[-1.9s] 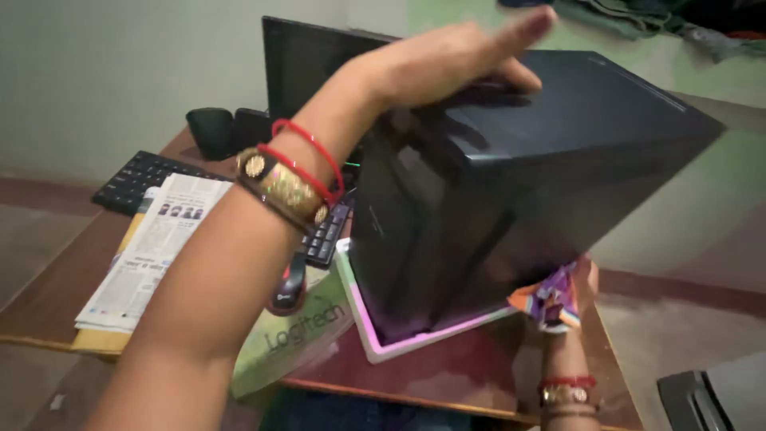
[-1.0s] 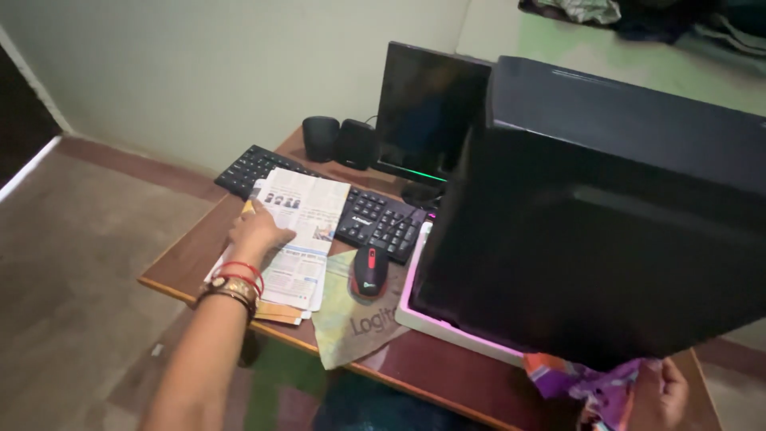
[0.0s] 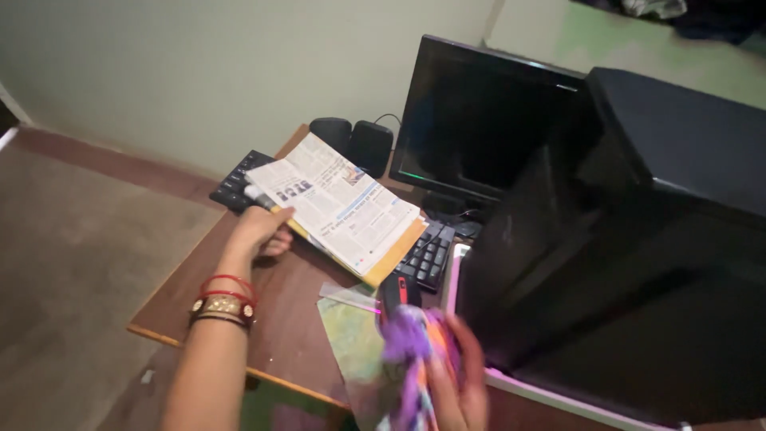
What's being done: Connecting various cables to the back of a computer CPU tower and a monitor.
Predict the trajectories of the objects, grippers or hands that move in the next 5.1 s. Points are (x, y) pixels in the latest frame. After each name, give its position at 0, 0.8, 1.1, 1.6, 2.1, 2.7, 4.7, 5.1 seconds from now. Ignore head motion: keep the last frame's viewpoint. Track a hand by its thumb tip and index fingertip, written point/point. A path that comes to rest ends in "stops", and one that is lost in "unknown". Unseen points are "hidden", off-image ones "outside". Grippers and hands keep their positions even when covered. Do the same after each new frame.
stack of newspaper and yellow envelope: (335, 206) (313, 225) (279, 244) (290, 262) (307, 238) stops
black keyboard: (341, 221) (305, 239) (273, 268) (289, 279) (309, 261) (309, 261) hidden hidden
black and red mouse: (400, 295) (400, 295) (400, 295) (400, 295) (410, 295) (422, 295) hidden hidden
purple patterned cloth: (415, 359) (403, 314) (392, 282) (367, 307) (385, 316) outside outside outside
left hand: (289, 208)/(286, 220) (176, 229)/(185, 229) (128, 286)/(142, 283) (154, 330)/(158, 319) (259, 312)/(225, 286) (423, 322)/(431, 293) outside outside
right hand: (438, 360)/(456, 327) (420, 289)/(422, 270) (402, 261)/(403, 248) (392, 263)/(385, 267) (406, 285)/(415, 254) outside (734, 411)/(732, 397) (635, 289)/(636, 273)

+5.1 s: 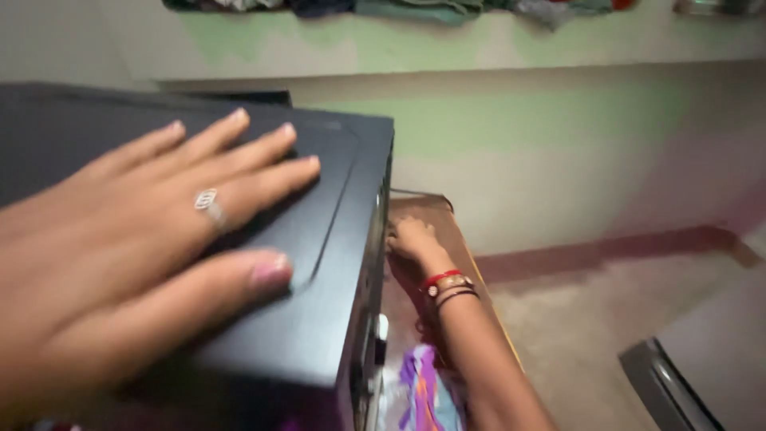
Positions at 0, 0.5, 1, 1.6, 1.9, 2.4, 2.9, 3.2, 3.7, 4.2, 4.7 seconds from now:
black USB cable: hidden hidden (401, 257) (385, 318) (393, 313) (471, 333) (399, 414) (390, 381) (387, 371) (393, 372) (395, 369)
left hand: (267, 274)/(296, 157) (260, 298)/(286, 142) (282, 234)/(298, 146) (261, 229)/(277, 148) (263, 226)/(280, 145) (255, 227)/(272, 148) (265, 203)/(271, 134) (266, 205)/(276, 135) (255, 174)/(246, 176) (267, 169)/(235, 195) (269, 174)/(246, 191)
right hand: (385, 236)/(388, 219) (384, 196)/(372, 209) (426, 266)/(417, 259) (418, 329)/(413, 318) (427, 328)/(426, 318) (567, 395)/(550, 395) (460, 371)/(413, 349) (404, 357)/(393, 330) (375, 355)/(373, 341) (367, 363)/(371, 347) (372, 362)/(374, 350)

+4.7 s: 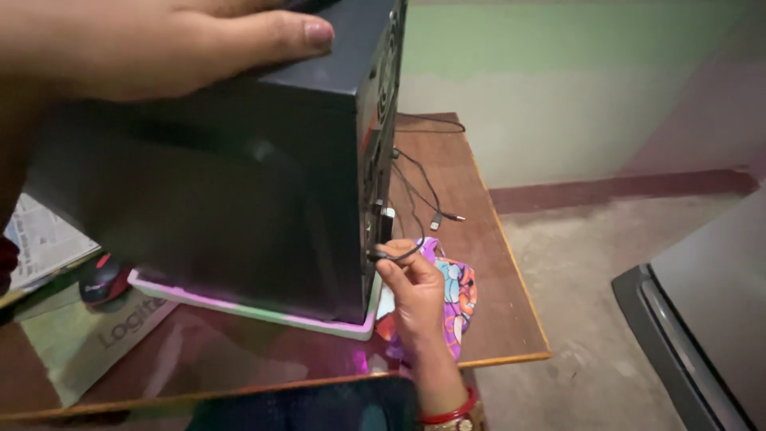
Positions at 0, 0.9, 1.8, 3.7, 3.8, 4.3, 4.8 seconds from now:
black computer tower: (227, 156) (227, 156) (227, 156) (231, 142) (227, 146) (216, 155) (243, 145)
black USB cable: (419, 239) (392, 244) (392, 244) (392, 244) (392, 244) (389, 222) (396, 216)
black USB cable with yellow tie: (423, 180) (416, 198) (447, 201) (410, 209) stops
left hand: (305, 32)/(277, 63) (338, 28)/outside (343, 41)/outside (405, 10)/outside (401, 5)/outside (369, 4)/outside unknown
right hand: (387, 262)/(389, 253) (432, 213)/(442, 221) (490, 226)/(486, 238) (399, 254)/(398, 248) (405, 237)/(405, 230) (386, 229)/(392, 219) (399, 222)/(400, 214)

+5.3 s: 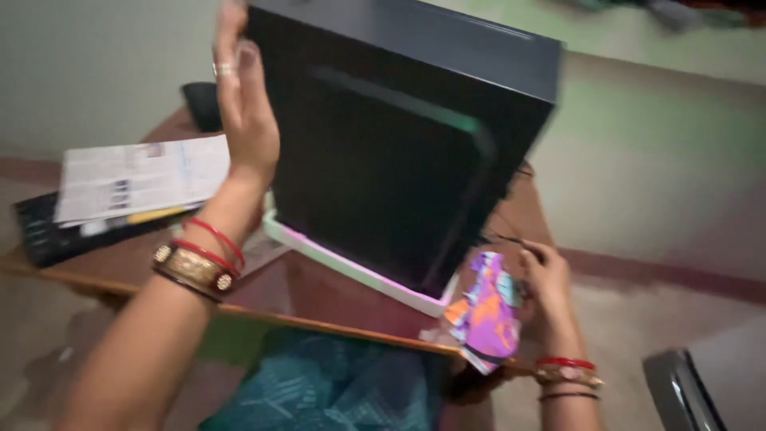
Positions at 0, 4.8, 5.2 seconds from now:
black computer tower: (389, 144) (367, 144) (329, 142)
white shallow tray: (353, 272) (305, 300) (276, 302)
left hand: (266, 70)/(261, 34) (203, 102)/(259, 89) (190, 104)/(251, 108)
right hand: (526, 251)/(528, 244) (567, 163)/(533, 167) (506, 178)/(480, 180)

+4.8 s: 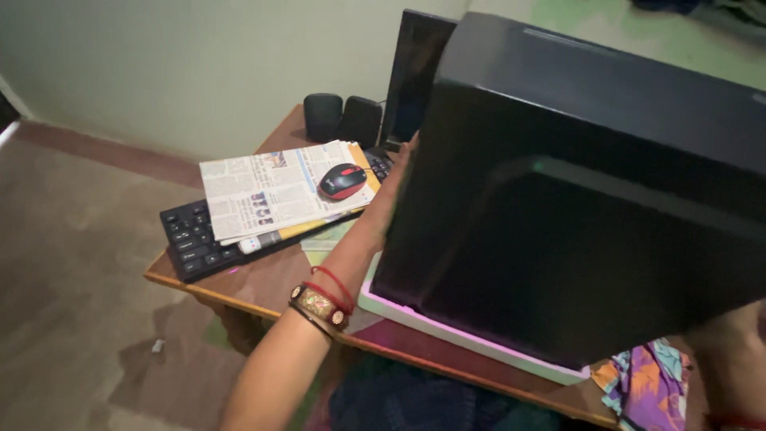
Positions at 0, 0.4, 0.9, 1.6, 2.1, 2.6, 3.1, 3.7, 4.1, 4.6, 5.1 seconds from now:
black computer tower: (563, 198) (544, 198) (526, 213) (562, 242) stops
white shallow tray: (467, 342) (454, 346) (467, 346) (513, 356) stops
black USB cable with yellow tie: hidden hidden hidden (614, 255) (584, 260) (602, 233) (647, 214) (753, 172) outside (648, 295) (653, 280)
left hand: (405, 141)/(437, 126) (384, 139)/(426, 143) (305, 122)/(313, 91) outside/(662, 144) outside/(667, 162) outside/(709, 161) outside/(673, 131) outside/(683, 129) outside/(672, 135) outside/(668, 163) outside/(651, 179)
right hand: (761, 234)/(702, 228) (704, 247)/(655, 240) (668, 237)/(631, 247) (601, 284)/(596, 266) (629, 316)/(645, 316) (616, 282)/(607, 273) (705, 250)/(700, 245) outside outside (627, 330)/(628, 322) (585, 325)/(600, 319)

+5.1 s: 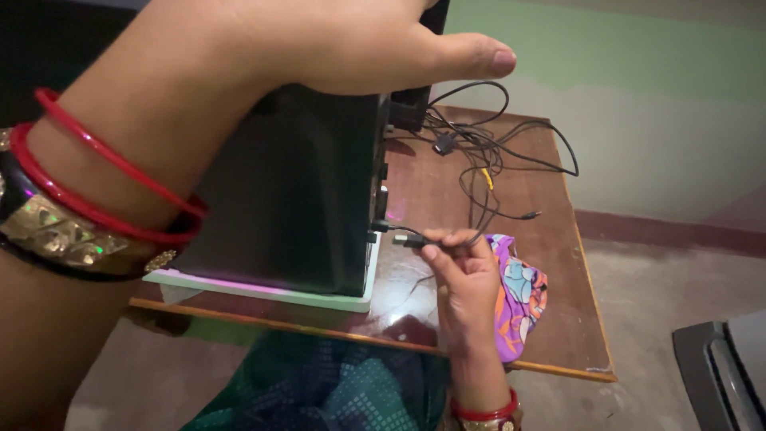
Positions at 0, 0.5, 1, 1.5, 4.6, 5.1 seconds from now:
black USB cable with yellow tie: (490, 189) (481, 168) (480, 180) (473, 190) (467, 210) (471, 210)
left hand: (494, 64)/(394, 62) (492, 79)/(402, 31) (479, 73)/(393, 62) (455, 58)/(355, 93) unknown
right hand: (430, 251)/(446, 242) (419, 224)/(429, 216) (409, 255)/(417, 249) (394, 260)/(402, 255) (387, 245)/(386, 238) (389, 245)/(389, 238)

